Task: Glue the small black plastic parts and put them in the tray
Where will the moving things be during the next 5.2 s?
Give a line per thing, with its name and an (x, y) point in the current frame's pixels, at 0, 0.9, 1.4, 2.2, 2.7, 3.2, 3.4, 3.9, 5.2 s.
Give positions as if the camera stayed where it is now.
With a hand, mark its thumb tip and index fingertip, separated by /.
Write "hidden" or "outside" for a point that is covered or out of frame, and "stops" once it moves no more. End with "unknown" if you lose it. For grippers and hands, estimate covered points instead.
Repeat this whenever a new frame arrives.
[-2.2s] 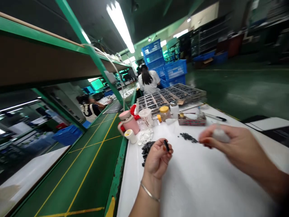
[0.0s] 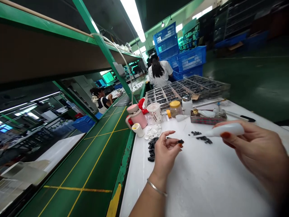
white glue bottle with needle tip: hidden (216, 136) (218, 135) (202, 144) (244, 124) (234, 129) (231, 133) (218, 145) (207, 152)
black plastic part: (180, 142) (183, 144) (182, 144) (190, 145) (221, 127) (213, 129) (208, 134) (198, 148) (191, 156)
tiny black plastic cap: hidden hidden hidden hidden hidden hidden (192, 133) (185, 150) hidden
left hand: (182, 143)/(175, 133) (185, 147)/(179, 133) (184, 147)/(178, 134) (192, 148)/(176, 130) (186, 133)/(186, 131) (188, 135)/(191, 136) (192, 135)/(189, 135) (184, 144)/(181, 144) (188, 149)/(186, 152)

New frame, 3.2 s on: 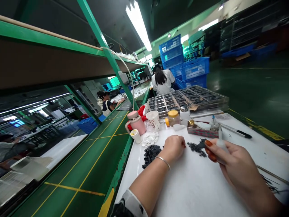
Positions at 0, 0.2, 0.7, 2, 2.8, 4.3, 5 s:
white glue bottle with needle tip: (222, 146) (219, 149) (205, 160) (195, 166) (194, 167) (191, 168) (198, 158)
black plastic part: (203, 143) (198, 148) (187, 160) (181, 168) (180, 171) (182, 182) (184, 163)
tiny black plastic cap: hidden (186, 144) (175, 161) hidden hidden hidden hidden
left hand: (183, 147)/(186, 147) (185, 147)/(183, 147) (174, 156)/(173, 155) (178, 161)/(177, 163) (177, 163)/(175, 166) (177, 174)/(175, 176) (182, 163)/(181, 157)
right hand: (206, 143)/(208, 150) (202, 145)/(207, 156) (188, 160)/(194, 167) (180, 166)/(190, 174) (180, 169)/(190, 177) (180, 178)/(188, 182) (183, 159)/(191, 169)

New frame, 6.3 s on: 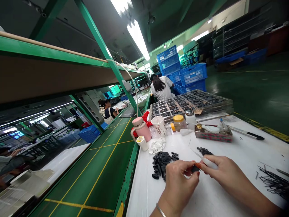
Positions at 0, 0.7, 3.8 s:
left hand: (196, 174)/(200, 165) (198, 173)/(196, 165) (183, 160)/(178, 152)

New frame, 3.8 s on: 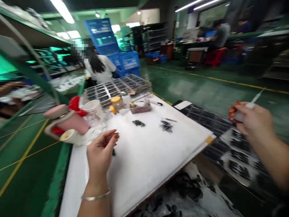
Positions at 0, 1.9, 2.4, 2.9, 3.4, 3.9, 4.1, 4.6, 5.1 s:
white glue bottle with needle tip: hidden hidden hidden (153, 114) (131, 121) (131, 129) (131, 130) (127, 137) (128, 135)
black plastic part: hidden (116, 140) (112, 142) (113, 137) (110, 133) (112, 135) (113, 135) (115, 135) (117, 134)
thin black pin: hidden hidden hidden (144, 121) (118, 130) (115, 135) (116, 136) hidden hidden
left hand: (116, 136)/(113, 131) (116, 142)/(119, 139) (113, 144)/(118, 139) (113, 133)/(115, 133) (108, 133)/(108, 127) (113, 137)/(113, 133) (113, 137)/(113, 133) (117, 137)/(116, 133) (117, 137)/(118, 135)

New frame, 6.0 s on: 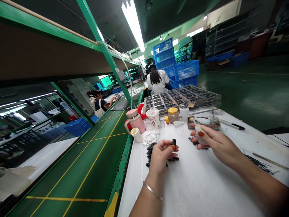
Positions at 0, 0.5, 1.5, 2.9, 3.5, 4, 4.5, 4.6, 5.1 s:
white glue bottle with needle tip: (201, 135) (205, 136) (202, 140) (192, 146) (212, 134) (220, 126) (218, 127) (219, 127) (202, 140)
black plastic part: (174, 143) (175, 145) (177, 145) (181, 146) (198, 135) (205, 123) (204, 124) (204, 124) (191, 142)
left hand: (176, 145)/(174, 144) (177, 148)/(175, 145) (178, 148)/(176, 146) (183, 151)/(179, 152) (179, 147)/(178, 150) (196, 142)/(194, 144) (202, 147)/(207, 152) (202, 146)/(206, 149) (181, 144)/(179, 143)
right hand: (197, 132)/(191, 126) (197, 139)/(198, 136) (195, 142)/(195, 141) (183, 149)/(185, 153) (198, 137)/(198, 137) (207, 126)/(205, 126) (205, 126)/(205, 127) (205, 126)/(205, 127) (191, 144)/(192, 147)

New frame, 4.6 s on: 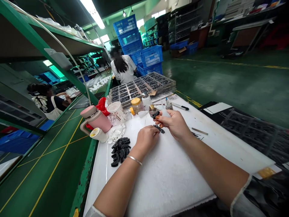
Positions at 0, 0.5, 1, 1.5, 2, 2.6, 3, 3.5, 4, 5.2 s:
white glue bottle with needle tip: (166, 115) (153, 130) (151, 133) (151, 133) (151, 131) (152, 131) (151, 132) stops
black plastic part: (155, 114) (144, 134) (143, 137) (142, 138) (143, 136) (144, 134) (142, 137) stops
left hand: (159, 133)/(162, 134) (137, 137)/(137, 137) (137, 140)/(138, 137) (137, 139)/(138, 138) (137, 139)/(137, 137) (137, 140)/(137, 137) (137, 140)/(137, 138) stops
right hand: (155, 116)/(156, 116) (143, 137)/(145, 139) (144, 140)/(145, 142) (144, 140)/(145, 143) (143, 139)/(145, 138) (144, 137)/(147, 137) (141, 141)/(145, 141) stops

